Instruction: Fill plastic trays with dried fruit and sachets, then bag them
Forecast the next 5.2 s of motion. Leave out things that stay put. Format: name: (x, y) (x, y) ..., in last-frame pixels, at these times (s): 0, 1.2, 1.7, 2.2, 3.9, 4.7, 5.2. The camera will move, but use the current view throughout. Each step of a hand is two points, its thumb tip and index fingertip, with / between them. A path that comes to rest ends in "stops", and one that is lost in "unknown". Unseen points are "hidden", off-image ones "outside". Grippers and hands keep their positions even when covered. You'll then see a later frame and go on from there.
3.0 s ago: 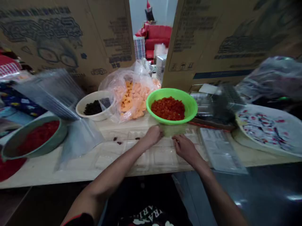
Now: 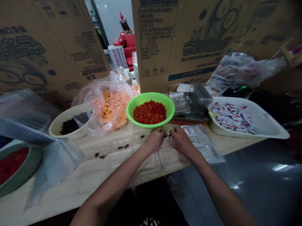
handful of orange dried fruit: hidden hidden hidden (148, 112) hidden (88, 153) (89, 156)
handful of dark dried fruit: (164, 134) (141, 142) (64, 121) (70, 123) hidden hidden hidden
left hand: (162, 136)/(163, 138) (141, 143)/(143, 145) (58, 123)/(61, 119) (73, 125)/(75, 123) (95, 159)/(99, 154) (85, 162)/(90, 159) (79, 164)/(84, 161)
right hand: (175, 137)/(171, 134) (171, 133)/(167, 132) (149, 117)/(147, 119) (147, 118)/(145, 109) unknown

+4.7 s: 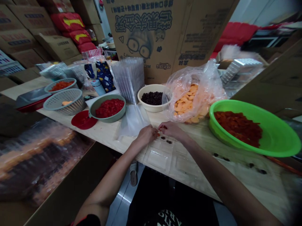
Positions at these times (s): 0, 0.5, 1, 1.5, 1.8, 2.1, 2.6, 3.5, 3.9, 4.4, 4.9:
handful of orange dried fruit: (161, 129) (158, 132) (162, 131) (172, 129) (172, 132) (178, 130) (182, 135) (186, 142) (194, 136) (194, 139) (217, 144)
left hand: (155, 134)/(158, 134) (151, 133)/(154, 133) (156, 133)/(158, 133) (158, 132)/(159, 130) (163, 138)/(163, 139) (168, 133)/(171, 134) (170, 140)/(171, 140) (179, 140)/(180, 141) (179, 136)/(178, 138) (194, 144)/(193, 144) (194, 141)/(193, 142)
right hand: (162, 129)/(159, 131) (163, 131)/(160, 130) (167, 134)/(163, 129) (173, 130)/(171, 130) (175, 135)/(171, 135) (178, 129)/(175, 132) (184, 133)/(183, 136) (187, 145)/(186, 142) (197, 138)/(192, 136) (198, 142)/(192, 138) (219, 144)/(212, 144)

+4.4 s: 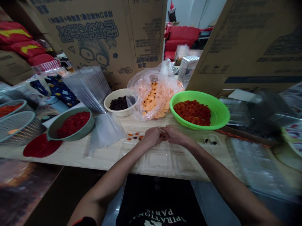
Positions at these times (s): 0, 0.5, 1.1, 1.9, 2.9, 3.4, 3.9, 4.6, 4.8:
handful of orange dried fruit: (163, 132) (179, 132) (176, 135) (202, 120) (177, 136) hidden hidden hidden hidden
left hand: (162, 137)/(163, 137) (162, 135)/(162, 135) (172, 135)/(172, 135) (183, 136)/(182, 136) (173, 126)/(174, 127) (176, 137)/(177, 137) (181, 135)/(181, 135) (186, 137)/(186, 136) (188, 137)/(188, 136)
right hand: (166, 134)/(162, 132) (180, 131)/(176, 133) (179, 138)/(177, 140) (204, 124)/(199, 125) (181, 137)/(177, 136) (202, 130)/(195, 130) (198, 138)/(189, 135) (200, 137)/(194, 137) (218, 132)/(212, 133)

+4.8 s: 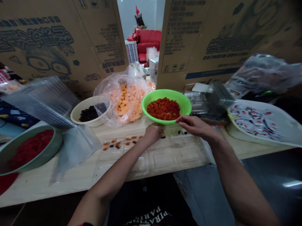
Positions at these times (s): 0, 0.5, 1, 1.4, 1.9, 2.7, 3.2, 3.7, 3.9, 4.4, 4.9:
left hand: (161, 133)/(161, 132) (172, 137)/(171, 137) (168, 134)/(169, 132) (172, 131)/(173, 131) (172, 133)/(169, 135) (173, 132)/(169, 134) (169, 132)/(170, 131) (171, 134)/(175, 134) (170, 132)/(172, 133) (173, 129)/(172, 131) (177, 131)/(177, 133)
right hand: (179, 124)/(176, 125) (190, 132)/(182, 125) (177, 129)/(174, 126) (187, 115)/(181, 114) (168, 120)/(167, 118) (184, 131)/(179, 129) (188, 127)/(183, 126) (184, 132)/(178, 131) (181, 133)/(179, 132) (190, 128)/(185, 126) (189, 130)/(184, 126)

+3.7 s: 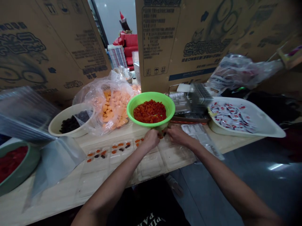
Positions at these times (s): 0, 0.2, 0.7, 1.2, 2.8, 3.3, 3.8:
left hand: (157, 137)/(162, 136) (157, 135)/(160, 135) (160, 132)/(160, 133) (164, 133)/(165, 135) (161, 137)/(162, 138) (162, 140)/(162, 142) (117, 140)/(120, 134)
right hand: (170, 134)/(165, 133) (168, 135)/(166, 133) (176, 129)/(171, 127) (175, 130)/(170, 127) unknown

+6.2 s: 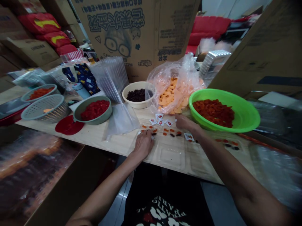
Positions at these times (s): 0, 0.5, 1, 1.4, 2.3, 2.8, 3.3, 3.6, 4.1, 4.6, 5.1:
white sachet with red print: hidden (147, 133) (144, 136) (142, 139) stops
white sachet with red print: (188, 136) (185, 139) (181, 142) (177, 145) stops
white sachet with red print: (153, 122) (153, 122) (153, 122) (153, 121) hidden hidden (190, 147) stops
white sachet with red print: (168, 123) (168, 123) (168, 123) (168, 123) (217, 147) (207, 149) stops
white sachet with red print: (159, 116) (159, 116) (159, 116) (159, 116) (159, 116) (166, 121) (174, 127) (229, 154) stops
white sachet with red print: (160, 122) (160, 122) (160, 122) (160, 122) (160, 122) (161, 118) (206, 141) (232, 154) (235, 156) stops
left hand: (151, 141)/(151, 135) (146, 137)/(150, 131) (151, 138)/(155, 139) (155, 123)/(152, 117) (196, 149)/(197, 149) (158, 115)/(156, 117) (175, 125)/(174, 122) (225, 149)/(227, 150) (243, 182)/(241, 162) (262, 188)/(254, 164) (243, 192)/(247, 171)
right hand: (179, 123)/(175, 119) (182, 140)/(176, 135) (192, 133)/(187, 132) (177, 132)/(174, 131) (225, 154)/(217, 151) (163, 122)/(164, 122) (209, 136)/(205, 134) (250, 153)/(243, 150) (286, 180)/(281, 165) (282, 169)/(278, 157) (272, 135)/(262, 127)

